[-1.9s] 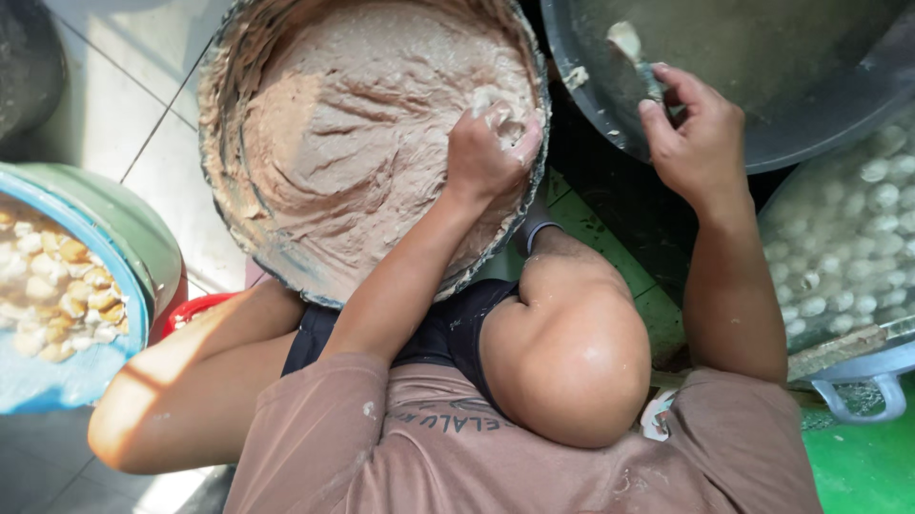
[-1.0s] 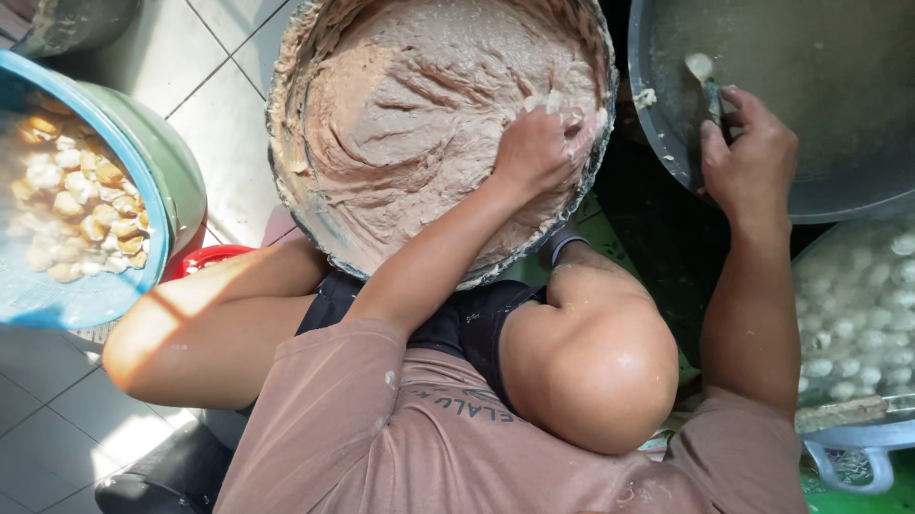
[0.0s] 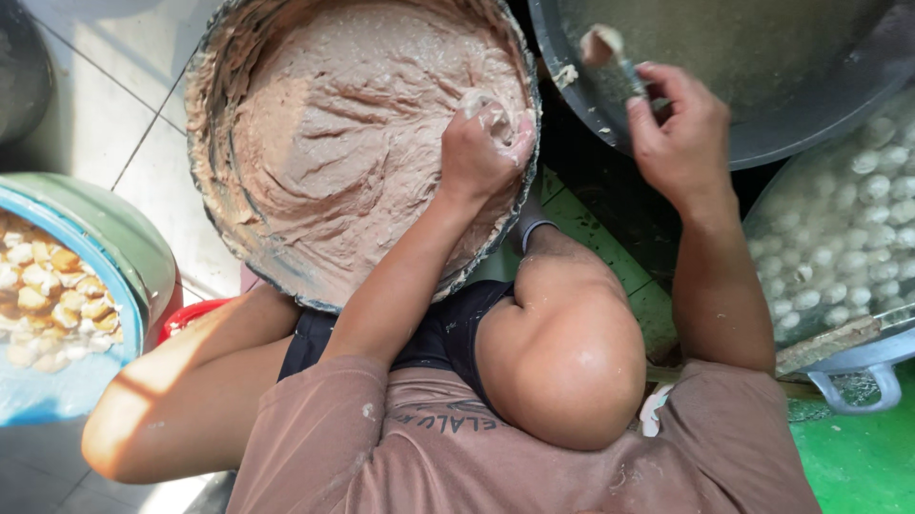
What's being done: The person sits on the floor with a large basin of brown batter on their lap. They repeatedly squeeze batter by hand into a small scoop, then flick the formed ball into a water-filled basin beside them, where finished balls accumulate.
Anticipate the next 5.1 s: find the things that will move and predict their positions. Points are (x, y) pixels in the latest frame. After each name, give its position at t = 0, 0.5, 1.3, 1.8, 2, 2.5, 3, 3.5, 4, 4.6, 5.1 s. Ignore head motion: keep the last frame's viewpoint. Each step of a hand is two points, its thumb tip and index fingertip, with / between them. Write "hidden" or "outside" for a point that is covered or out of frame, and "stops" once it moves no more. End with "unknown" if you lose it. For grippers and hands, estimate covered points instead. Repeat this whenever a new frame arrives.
small round scoop: (618, 63) (542, 139) (531, 144) (651, 30) (671, 2) (505, 146) (617, 55) (523, 143) (557, 119) (601, 71) (519, 156)
left hand: (528, 120)/(511, 115) (537, 122)/(524, 115) (537, 129)/(524, 118) outside (510, 65)/(494, 76) (510, 118)/(497, 107) (501, 118)/(480, 106) (509, 131)/(484, 114) (506, 132)/(484, 118) (511, 142)/(479, 132) (520, 143)/(508, 132)
right hand: (632, 97)/(638, 68) (568, 170)/(554, 142) (557, 175)/(544, 140) (664, 66)/(681, 12) (667, 61)/(686, 14) (534, 187)/(523, 142) (628, 109)/(636, 60) (557, 185)/(537, 149) (587, 163)/(577, 125) (609, 126)/(623, 69) (551, 198)/(535, 160)

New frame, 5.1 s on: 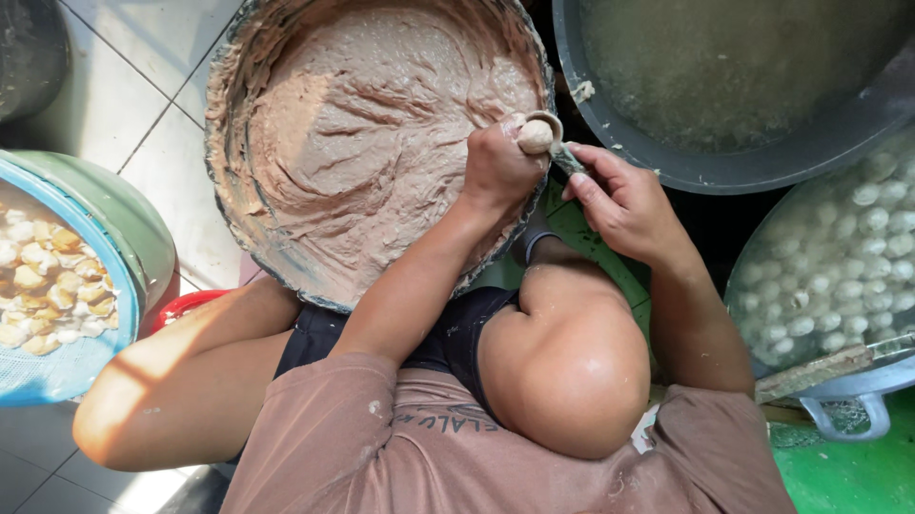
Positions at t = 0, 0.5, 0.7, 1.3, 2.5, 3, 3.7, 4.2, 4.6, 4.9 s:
small round scoop: (553, 146) (625, 75) (618, 93) (625, 76) (621, 90) (550, 149) (555, 141) (610, 58) (616, 72) (546, 140)
left hand: (554, 135)/(545, 126) (549, 137)/(526, 136) (545, 134)/(528, 128) (508, 63)/outside (544, 130)/(522, 126) (549, 135)/(538, 133) (539, 138)/(527, 127) (491, 79)/(418, 44) (536, 117)/(519, 108) (547, 127)/(531, 123)
right hand: (577, 179)/(565, 150) (634, 113)/(641, 82) (630, 138)/(631, 107) (635, 123)/(634, 85) (637, 125)/(644, 92) (573, 181)/(567, 151) (580, 176)/(575, 142) (617, 97)/(626, 63) (627, 114)/(630, 92) (571, 171)/(566, 139)

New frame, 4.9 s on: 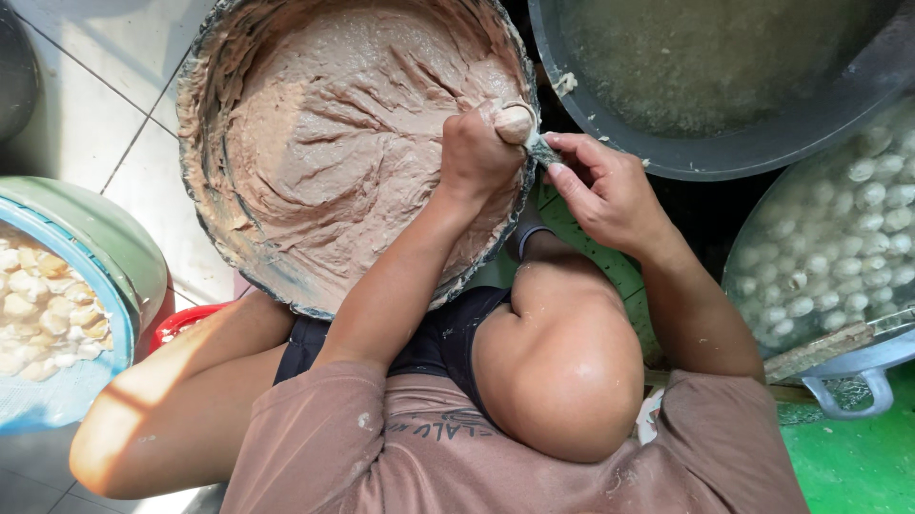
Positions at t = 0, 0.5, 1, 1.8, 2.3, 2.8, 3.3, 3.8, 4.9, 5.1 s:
small round scoop: (530, 137) (612, 47) (539, 124) (530, 135) (576, 87) (541, 108) outside (528, 115) (570, 64) (616, 19)
left hand: (532, 122)/(516, 119) (517, 116)/(498, 107) (521, 121)/(502, 113) (528, 128)/(505, 114) (522, 120)/(508, 109) (482, 137)/(448, 140) (505, 96)/(479, 101) (523, 111)/(504, 100) (454, 83)/(418, 49) (263, 63)/(262, 61)
right hand: (557, 166)/(550, 135) (620, 93)/(624, 58) (565, 159)/(554, 127) (563, 163)/(547, 137) (600, 124)/(595, 95) (568, 146)/(553, 115) (644, 50)/(644, 18) (560, 155)/(553, 122) (590, 111)/(587, 77) (630, 67)/(631, 32)

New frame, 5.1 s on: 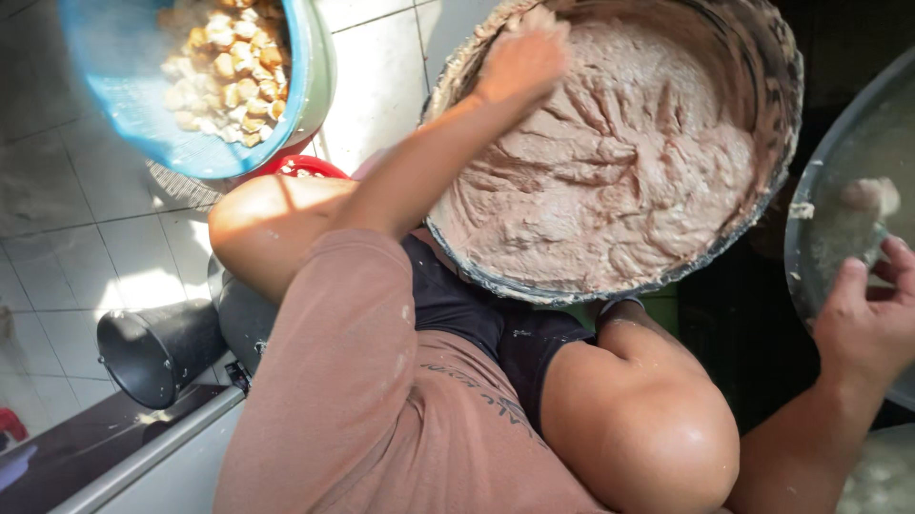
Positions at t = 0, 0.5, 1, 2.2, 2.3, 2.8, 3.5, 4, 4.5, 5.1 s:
small round scoop: (872, 221) (882, 231) (789, 216) (700, 225) (692, 227) (787, 217) (826, 191) (713, 220) (810, 209) (726, 220)
left hand: (572, 54)/(566, 51) (535, 230)/(508, 201) (740, 186)/(710, 181) (699, 218)/(690, 205) (695, 216)/(682, 201) (696, 208)/(682, 192) (694, 211)/(687, 185) (704, 209)/(692, 194) (709, 207)/(689, 176) (704, 212)/(673, 195)
right hand: (852, 266)/(878, 241) (857, 265)/(873, 248) (786, 259)/(795, 230) (699, 270)/(715, 237) (696, 269)/(703, 234) (775, 261)/(803, 232) (810, 226)/(846, 203) (713, 265)/(726, 241) (804, 244)/(830, 223) (725, 265)/(735, 235)

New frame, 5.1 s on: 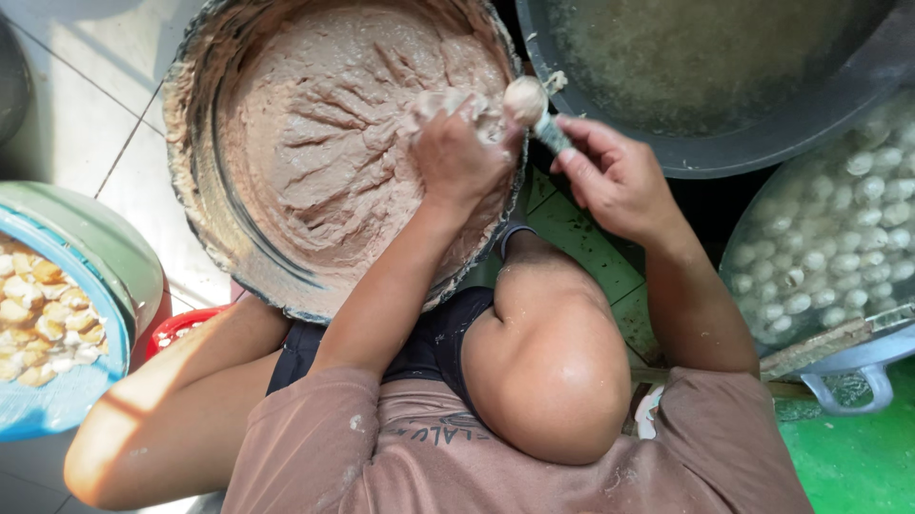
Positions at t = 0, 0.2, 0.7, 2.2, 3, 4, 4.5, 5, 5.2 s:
small round scoop: (538, 117) (590, 63) (523, 143) (626, 19) (575, 80) (608, 62) (563, 121) (579, 121) (584, 120)
left hand: (520, 119)/(486, 123) (520, 123)/(490, 112) (526, 132)/(508, 122) (504, 92)/(501, 94) (519, 117)/(496, 101) (526, 128)/(509, 121) (508, 146)/(485, 98) unknown
right hand: (566, 157)/(555, 123) (612, 101)/(616, 59) (550, 174)/(534, 142) (628, 62)/(642, 33) (598, 116)/(598, 82) (615, 113)/(619, 79) (582, 159)/(574, 123) (651, 129)/(654, 147) (640, 142)/(645, 152)

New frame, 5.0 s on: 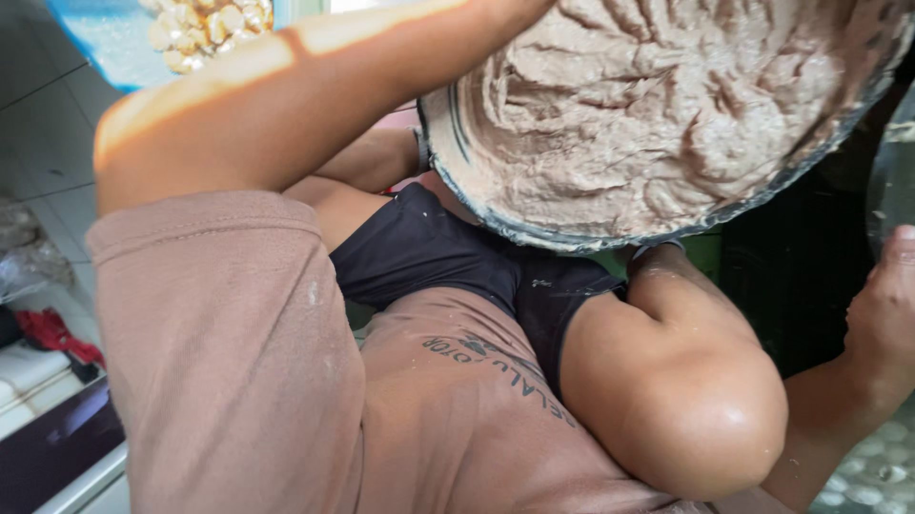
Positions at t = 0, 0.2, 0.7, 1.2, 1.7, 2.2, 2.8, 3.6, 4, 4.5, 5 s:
small round scoop: (864, 190) (867, 194) (874, 204) (805, 182) (825, 167) outside (855, 193) outside (809, 185) outside (831, 177)
large batter basin: (658, 57) (658, 57) (658, 83) (667, 64) (661, 66) (655, 35) stops
right hand: (897, 253)/(875, 272) (856, 257)/(849, 269) (818, 244)/(835, 238) (737, 199)/(761, 214) (753, 176)/(781, 193) outside (859, 254)/(873, 221) outside (806, 238)/(816, 197) outside (828, 236)/(856, 202)

